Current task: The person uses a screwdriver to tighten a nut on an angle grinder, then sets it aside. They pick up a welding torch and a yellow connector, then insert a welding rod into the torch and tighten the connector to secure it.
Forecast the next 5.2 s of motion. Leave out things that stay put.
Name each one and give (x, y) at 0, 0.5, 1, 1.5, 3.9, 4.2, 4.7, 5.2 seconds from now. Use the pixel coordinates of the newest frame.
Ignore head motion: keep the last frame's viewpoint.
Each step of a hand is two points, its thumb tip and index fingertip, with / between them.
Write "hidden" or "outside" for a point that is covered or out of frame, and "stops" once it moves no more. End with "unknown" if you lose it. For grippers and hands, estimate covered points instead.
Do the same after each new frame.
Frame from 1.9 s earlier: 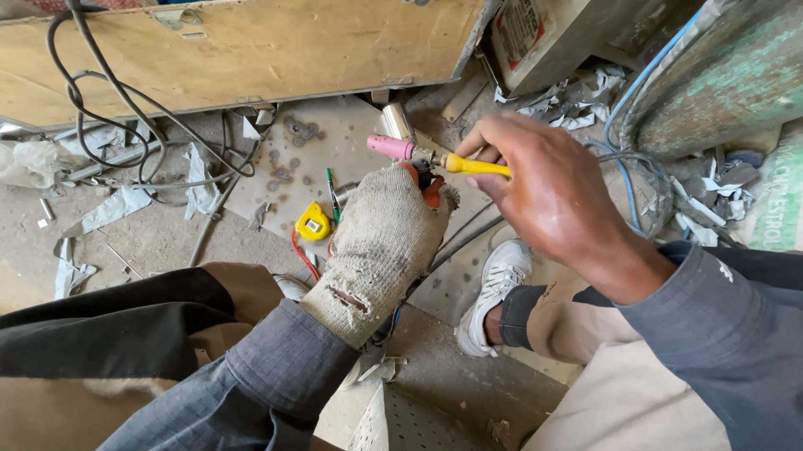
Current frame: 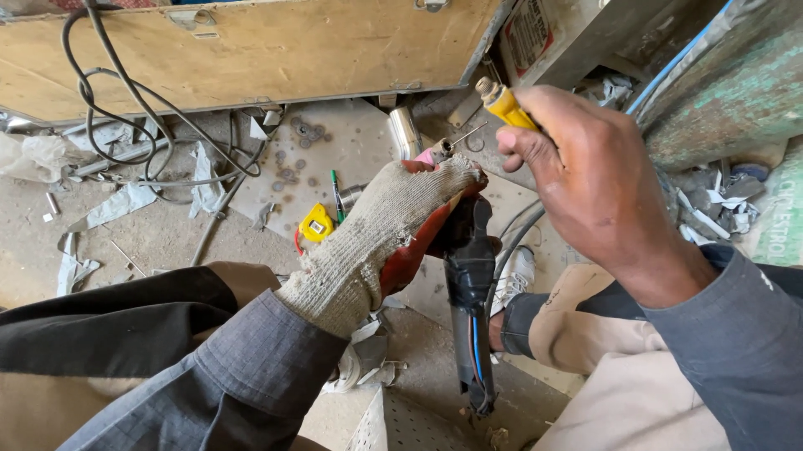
black welding torch with pink nozzle: (467, 244) (467, 240) (456, 226) (445, 157) (461, 167) stops
long yellow torch cap: (512, 110) (527, 94) (528, 123) (552, 129) (525, 150) (532, 159) (534, 161) (508, 157)
left hand: (435, 200)/(438, 171) (410, 173)/(435, 157) (459, 168)/(434, 194) (457, 168)/(440, 175) (472, 172)/(448, 182) stops
right hand: (500, 129)/(505, 118) (509, 112)/(514, 99) (516, 122)/(508, 123) (529, 121)/(516, 122) (518, 161)/(520, 147) (510, 177)/(525, 146) (504, 181)/(520, 154) (512, 155)/(530, 193)

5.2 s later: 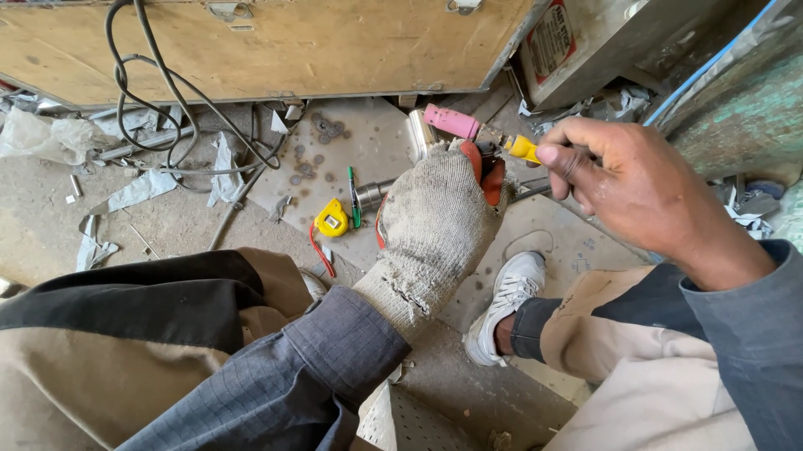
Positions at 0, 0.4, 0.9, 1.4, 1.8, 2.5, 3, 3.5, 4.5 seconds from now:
black welding torch with pink nozzle: (487, 163) (486, 170) (488, 172) (479, 206) (481, 207) (471, 160) (564, 95) (567, 114) (569, 124)
long yellow torch cap: (534, 153) (524, 157) (530, 171) (525, 150) (531, 156) (506, 27) outside outside outside
left hand: (492, 171)/(470, 176) (488, 181)/(469, 177) (487, 188)/(470, 187) (492, 174)/(486, 189) (491, 181)/(476, 187) (453, 106)/(455, 117) outside/(365, 18) (452, 53)/(468, 43) (470, 44)/(474, 59)
right hand: (539, 150)/(554, 189) (532, 163)/(549, 183) (541, 162)/(515, 166) (540, 155)/(556, 171) (538, 154)/(564, 180) (572, 107)/(533, 127) (532, 140)/(576, 24) (539, 167)/(557, 37) (546, 183)/(568, 46)

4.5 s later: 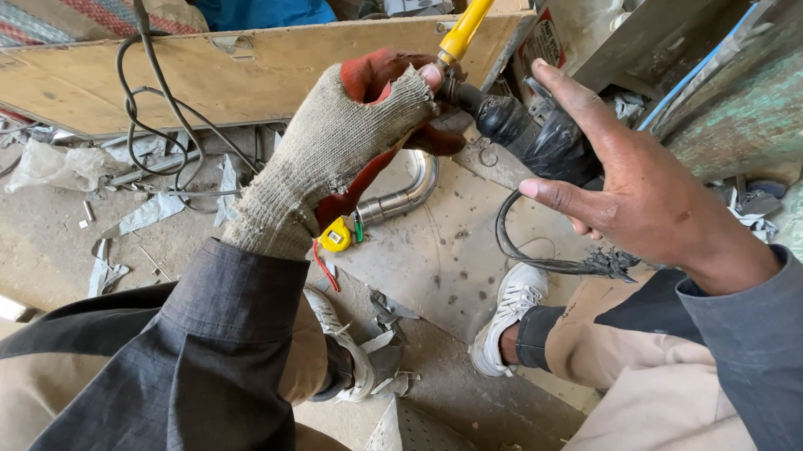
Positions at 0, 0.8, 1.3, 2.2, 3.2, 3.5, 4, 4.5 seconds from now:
black welding torch with pink nozzle: (542, 140) (542, 138) (547, 125) (543, 125) (541, 132) (550, 130) (559, 129) (568, 113)
long yellow torch cap: (469, 23) (470, 26) (485, 26) (477, 42) (470, 55) (476, 50) (489, 47) hidden
left hand: (441, 75)/(449, 85) (325, 2)/(337, 57) (321, 11)/(349, 54) (352, 38)/(357, 73) (359, 36)/(363, 67) (354, 63)/(364, 79) (364, 100)/(385, 77) (466, 167)/(477, 147)
right hand: (526, 196)/(540, 68) (525, 195)/(543, 67) (532, 178)/(557, 62) (534, 183)/(558, 72) (535, 187)/(554, 80) (538, 189)/(560, 76) (547, 189)/(577, 72) (544, 160)/(591, 75)

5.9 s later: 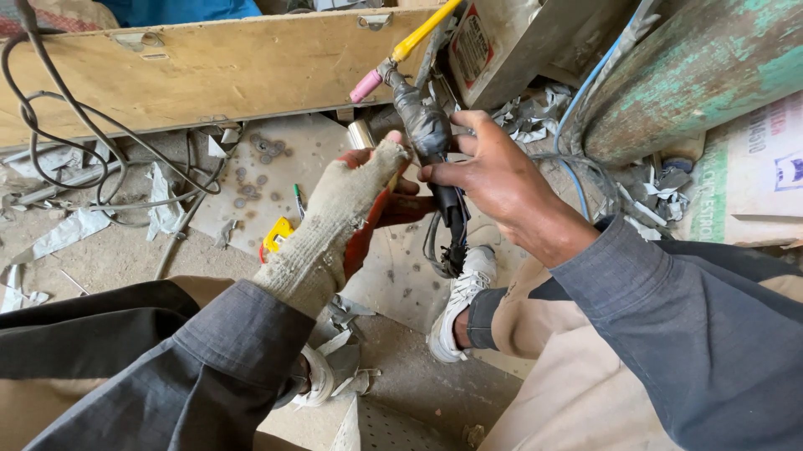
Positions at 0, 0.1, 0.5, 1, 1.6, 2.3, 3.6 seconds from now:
black welding torch with pink nozzle: (427, 132) (420, 126) (376, 117) (385, 209) (389, 194) (450, 202) hidden
long yellow torch cap: (427, 28) (415, 15) outside outside outside outside hidden
left hand: (402, 130)/(399, 154) (396, 121)/(392, 147) (394, 89)/(409, 119) (409, 188)/(424, 184) (449, 247)/(420, 206) (484, 251)/(478, 219) unknown
right hand: (418, 168)/(457, 112) (418, 171)/(452, 107) (516, 165)/(502, 102) (563, 364)/(531, 254) (449, 396)/(429, 281) (649, 319)/(578, 259) unknown

